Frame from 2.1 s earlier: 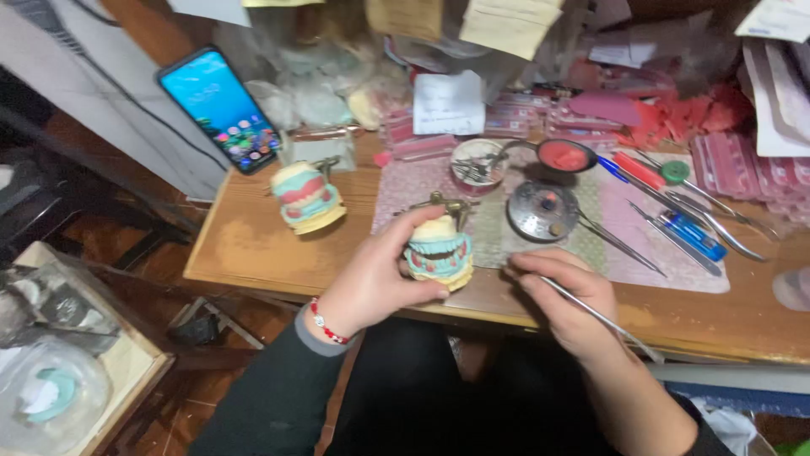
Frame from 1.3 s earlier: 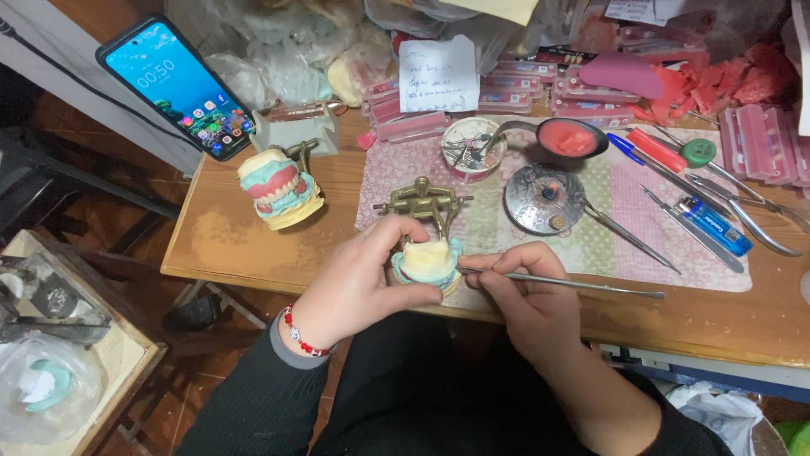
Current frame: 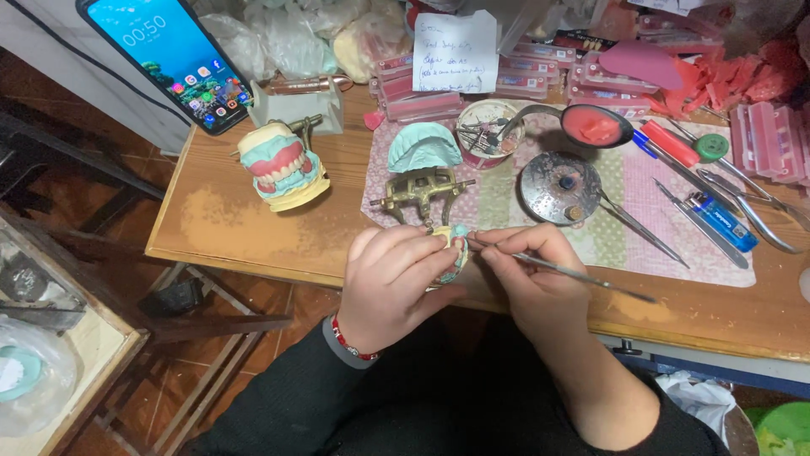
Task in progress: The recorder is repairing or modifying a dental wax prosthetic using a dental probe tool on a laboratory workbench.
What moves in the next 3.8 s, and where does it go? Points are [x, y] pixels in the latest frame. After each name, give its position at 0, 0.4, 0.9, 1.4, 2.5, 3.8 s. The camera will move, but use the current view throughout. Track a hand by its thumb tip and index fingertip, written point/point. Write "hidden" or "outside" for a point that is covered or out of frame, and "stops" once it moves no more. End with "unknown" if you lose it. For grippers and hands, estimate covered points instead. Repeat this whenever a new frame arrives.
metal dental probe tool: [561, 270] [551, 289] [546, 295] [557, 293] [580, 261] [552, 285]
left hand: [461, 296]/[452, 254] [458, 292]/[456, 255] [458, 291]/[461, 250] [457, 289]/[462, 248] [457, 280]/[460, 245] [451, 279]/[458, 246]
right hand: [493, 253]/[506, 245] [485, 262]/[499, 258] [481, 264]/[496, 265] [489, 265]/[504, 268] [511, 263]/[526, 254] [482, 273]/[501, 277]

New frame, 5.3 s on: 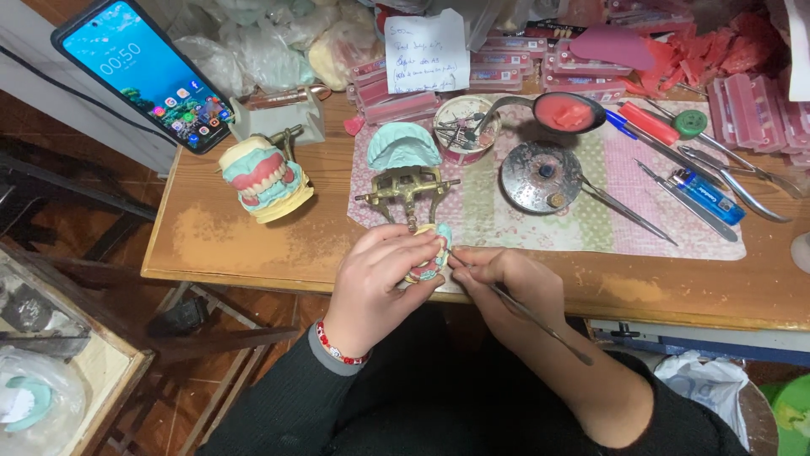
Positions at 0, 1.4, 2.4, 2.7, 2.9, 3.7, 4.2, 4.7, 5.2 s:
brass articulator with teal dental casts and partial wax denture: [411, 198] [411, 197] [410, 197] [407, 197] [408, 196] [403, 190] [399, 182] stops
metal dental probe tool: [519, 305] [544, 282] [543, 288] [531, 294] [534, 294] [567, 273] [483, 319] [500, 313] [472, 321]
left hand: [439, 275]/[435, 245] [438, 278]/[436, 243] [439, 279]/[437, 242] [441, 280]/[437, 241] [440, 281]/[436, 240] [432, 281]/[432, 234] [416, 270]/[416, 228] [414, 272]/[414, 235] [417, 271]/[418, 237]
right hand: [457, 271]/[480, 275] [473, 272]/[492, 272] [472, 271]/[491, 273] [465, 277]/[483, 275] [465, 277]/[482, 277] [529, 252]/[529, 247] [458, 306]/[478, 295] [468, 292]/[497, 288] [442, 315]/[465, 302]

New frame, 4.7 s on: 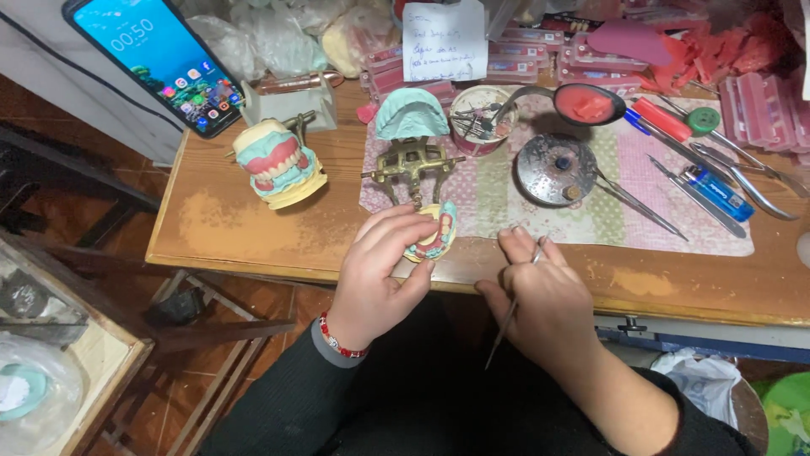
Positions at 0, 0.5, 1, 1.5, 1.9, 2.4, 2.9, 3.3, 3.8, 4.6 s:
brass articulator with teal dental casts and partial wax denture: [415, 171] [417, 171] [421, 171] [421, 174] [421, 186] [426, 187] [415, 185] stops
metal dental probe tool: [513, 307] [484, 314] [534, 318] outside [774, 431] [734, 432] [744, 423] [556, 323] [523, 326] [508, 324]
left hand: [429, 262]/[433, 225] [432, 261]/[436, 227] [438, 262]/[440, 229] [437, 264]/[429, 231] [434, 266]/[423, 232] [434, 275]/[432, 240] [451, 265]/[447, 235] [463, 253]/[461, 225] [468, 256]/[467, 227] [468, 255]/[467, 228]
right hand: [481, 285]/[511, 281] [453, 307]/[478, 295] [504, 322]/[508, 317] outside [765, 451]/[776, 454] [715, 419]/[725, 440] [694, 404]/[649, 376] [501, 285]/[492, 266] [478, 280]/[492, 286] [471, 278]/[488, 284]

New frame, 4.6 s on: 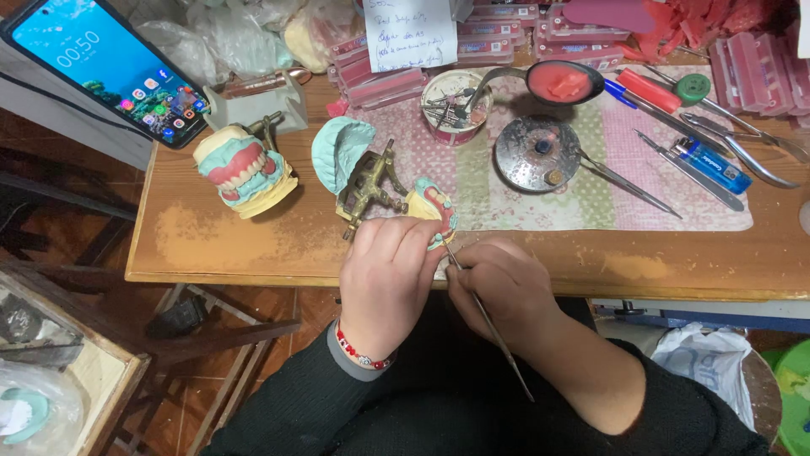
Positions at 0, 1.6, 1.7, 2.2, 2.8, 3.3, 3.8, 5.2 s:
metal dental probe tool: [487, 318] [514, 308] [516, 308] [518, 306] [524, 305] [521, 302] [522, 301] [533, 304]
right hand: [448, 273]/[463, 279] [463, 263]/[485, 268] [463, 264]/[486, 269] [464, 262]/[488, 267] [469, 261]/[489, 266] [466, 259]/[485, 265] [468, 257]/[489, 265] [476, 258]/[495, 265]

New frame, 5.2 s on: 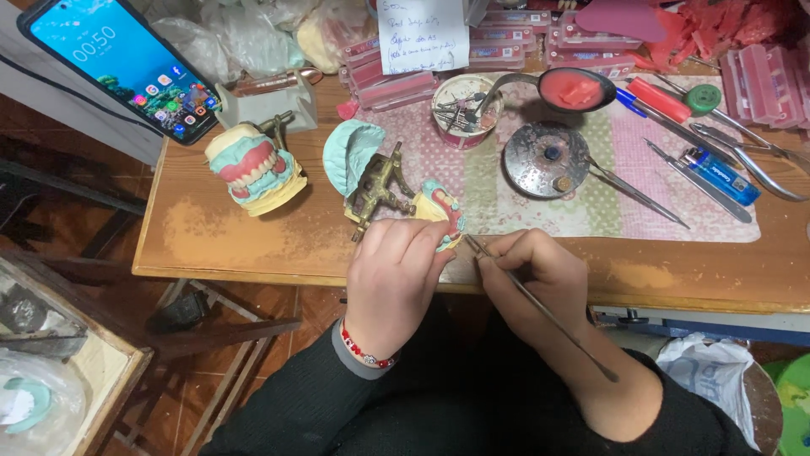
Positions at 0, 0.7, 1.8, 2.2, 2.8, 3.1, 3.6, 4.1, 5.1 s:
metal dental probe tool: [540, 308] [583, 273] [525, 309] [521, 308] [530, 310] [519, 310] [505, 317] stops
left hand: [452, 254]/[445, 223] [431, 255]/[426, 217] [439, 254]/[437, 221] stops
right hand: [484, 260]/[503, 267] [510, 254]/[515, 252] [476, 268]/[497, 266] [470, 265]/[489, 263] [474, 270]/[493, 271] [468, 273]/[487, 270] [459, 273]/[475, 275] stops

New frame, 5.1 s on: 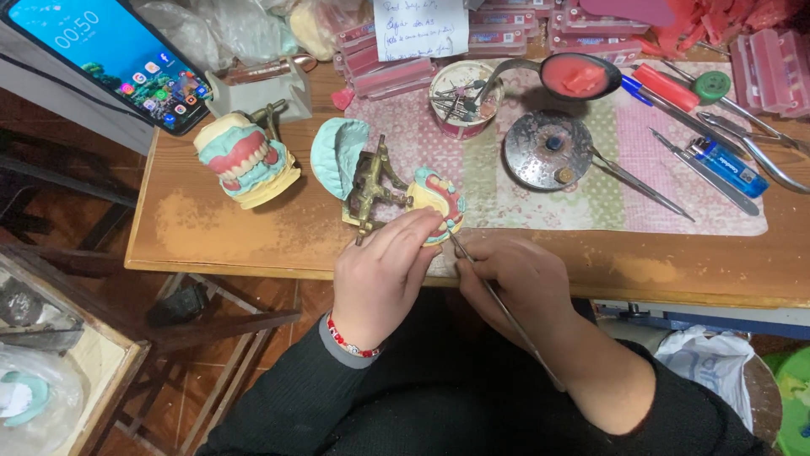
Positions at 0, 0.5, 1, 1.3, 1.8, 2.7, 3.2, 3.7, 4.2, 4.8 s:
metal dental probe tool: [505, 310] [545, 298] [589, 241] [588, 262] [504, 324] [499, 317] [806, 418] [770, 406] [747, 398] [586, 280]
left hand: [436, 247]/[436, 214] [431, 249]/[434, 215] [417, 244]/[418, 212] [418, 244]/[418, 212] [419, 244]/[419, 212] [421, 245]/[421, 213] [441, 248]/[435, 214] [447, 244]/[438, 209] [419, 263]/[417, 229] [373, 170]/[310, 90]
right hand: [458, 267]/[474, 270] [488, 263]/[486, 248] [508, 238]/[505, 238] [511, 237]/[506, 231] [470, 281]/[495, 281] [475, 312]/[487, 312] [804, 361]/outside [747, 412]/[772, 413] [699, 372]/[717, 386] [523, 258]/[513, 240]

